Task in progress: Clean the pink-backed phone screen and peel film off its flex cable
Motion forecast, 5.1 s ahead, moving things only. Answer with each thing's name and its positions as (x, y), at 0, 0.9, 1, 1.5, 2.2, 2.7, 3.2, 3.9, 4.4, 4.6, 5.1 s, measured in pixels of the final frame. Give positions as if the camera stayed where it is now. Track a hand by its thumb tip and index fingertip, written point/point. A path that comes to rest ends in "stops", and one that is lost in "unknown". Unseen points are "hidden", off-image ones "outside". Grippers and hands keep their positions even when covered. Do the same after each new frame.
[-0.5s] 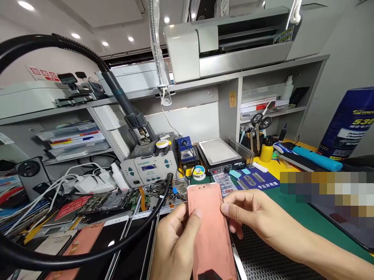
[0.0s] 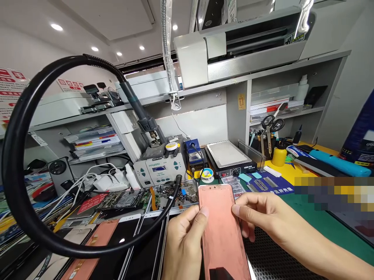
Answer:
pink-backed phone screen: (221, 235) (224, 241) (224, 242) (223, 240) (208, 217) (202, 217) (194, 212) (180, 205) (185, 209) (187, 211) (190, 214)
slim metal hand tool: (251, 269) hidden hidden hidden hidden hidden (273, 226) (289, 189) (279, 225) (274, 241) outside
left hand: (207, 207)/(209, 232) (210, 210)/(212, 231) (210, 209)/(212, 229) (207, 205)/(216, 214) (186, 196)/(239, 226) (182, 195)/(235, 224) (175, 193)/(218, 208) (164, 190)/(196, 189) (166, 194)/(203, 198) (170, 194)/(206, 199) (174, 196)/(211, 206)
right hand: (229, 205)/(242, 225) (230, 204)/(245, 227) (230, 205)/(243, 227) (229, 209)/(241, 228) (228, 203)/(240, 221) (237, 225)/(246, 234) (243, 199)/(236, 194) (254, 188)/(250, 192) unknown

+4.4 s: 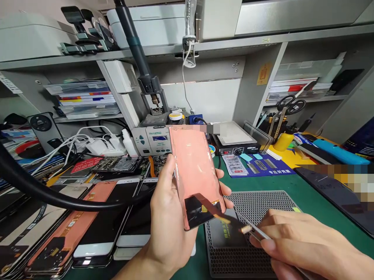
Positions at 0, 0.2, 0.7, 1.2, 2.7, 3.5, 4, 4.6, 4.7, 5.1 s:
pink-backed phone screen: (196, 174) (198, 176) (201, 180) (201, 180) (202, 181) (202, 181) (203, 181) (209, 183) stops
slim metal hand tool: (301, 193) (293, 206) (269, 240) (268, 242) (271, 246) (270, 246) (272, 247) (275, 244) (274, 242) (287, 239)
left hand: (175, 158)/(216, 166) (179, 158)/(220, 167) (183, 161)/(225, 174) (183, 161)/(226, 172) (184, 161)/(220, 170) (183, 162)/(219, 172) (185, 161)/(220, 171) (189, 163)/(229, 177) (190, 162)/(228, 174) (200, 174)/(227, 173)

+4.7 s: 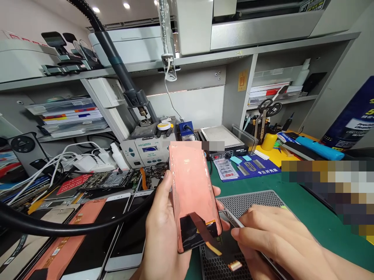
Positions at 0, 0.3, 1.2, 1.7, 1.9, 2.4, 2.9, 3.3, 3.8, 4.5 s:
pink-backed phone screen: (193, 194) (192, 194) (211, 199) (227, 203) (228, 205) (234, 211) (235, 210) (236, 211) (235, 208) (234, 214)
slim metal hand tool: (255, 246) (264, 241) (279, 198) (285, 194) (288, 199) (281, 192) (281, 191) (284, 193) (282, 195) (278, 195)
left hand: (175, 174)/(212, 181) (184, 185)/(211, 181) (221, 215)/(231, 200) (240, 211)/(242, 207) (233, 199)/(232, 224) (256, 230)/(247, 224) (254, 227)/(246, 221) (258, 233)/(248, 220) (254, 222)/(244, 222) (241, 211)/(231, 237)
right hand: (247, 240)/(235, 248) (250, 232)/(241, 236) (243, 177)/(234, 178) (240, 178)/(231, 188) (240, 182)/(231, 192) (237, 180)/(228, 181) (241, 190)/(228, 176) (240, 190)/(229, 176) (235, 199)/(224, 181) (233, 196)/(227, 187)

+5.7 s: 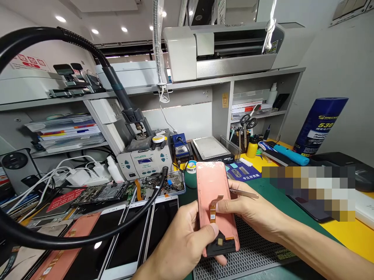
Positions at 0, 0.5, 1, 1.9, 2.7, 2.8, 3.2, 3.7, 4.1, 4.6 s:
left hand: (228, 221)/(230, 225) (223, 209)/(230, 226) (230, 223)/(231, 224) (225, 218)/(227, 225) (219, 211)/(225, 212) (220, 214)/(225, 204) (225, 227)/(229, 199) (216, 204)/(225, 204) (225, 226)/(229, 201) (216, 204)/(222, 214)
right hand: (213, 205)/(211, 195) (212, 209)/(209, 196) (211, 203)/(208, 194) (210, 203)/(209, 198) (212, 201)/(210, 194) (212, 201)/(210, 194) (212, 201)/(210, 194) (210, 199)/(207, 195) (211, 196)/(210, 192) (211, 199)/(206, 195)

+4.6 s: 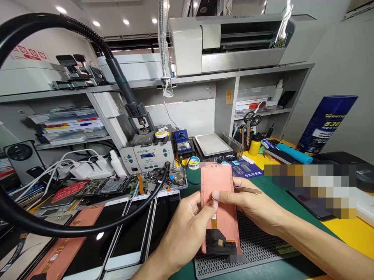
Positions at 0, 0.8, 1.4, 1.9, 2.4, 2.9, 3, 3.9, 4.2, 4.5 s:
pink-backed phone screen: (220, 208) (220, 207) (214, 212) (216, 215) (213, 218) (218, 214) (220, 212) (215, 219) (216, 209) (220, 203)
slim metal hand tool: (247, 190) (246, 189) (244, 190) (244, 190) (242, 192) (245, 186) (245, 184) (245, 192) (246, 187) (249, 181)
left hand: (220, 199)/(225, 209) (223, 207)/(228, 206) (213, 194)/(216, 214) (217, 198)/(216, 219) (211, 194)/(204, 221) (219, 214)/(214, 220) (227, 226)/(225, 214) (212, 193)/(212, 221) (201, 189)/(205, 201) (214, 210)/(212, 199)
right hand: (214, 194)/(209, 190) (215, 191)/(211, 189) (214, 190)/(210, 192) (213, 190)/(211, 192) (213, 191)/(212, 196) (215, 185)/(217, 192) (216, 183)/(218, 188) (213, 190)/(213, 196) (216, 183)/(214, 190) (218, 177)/(218, 183)

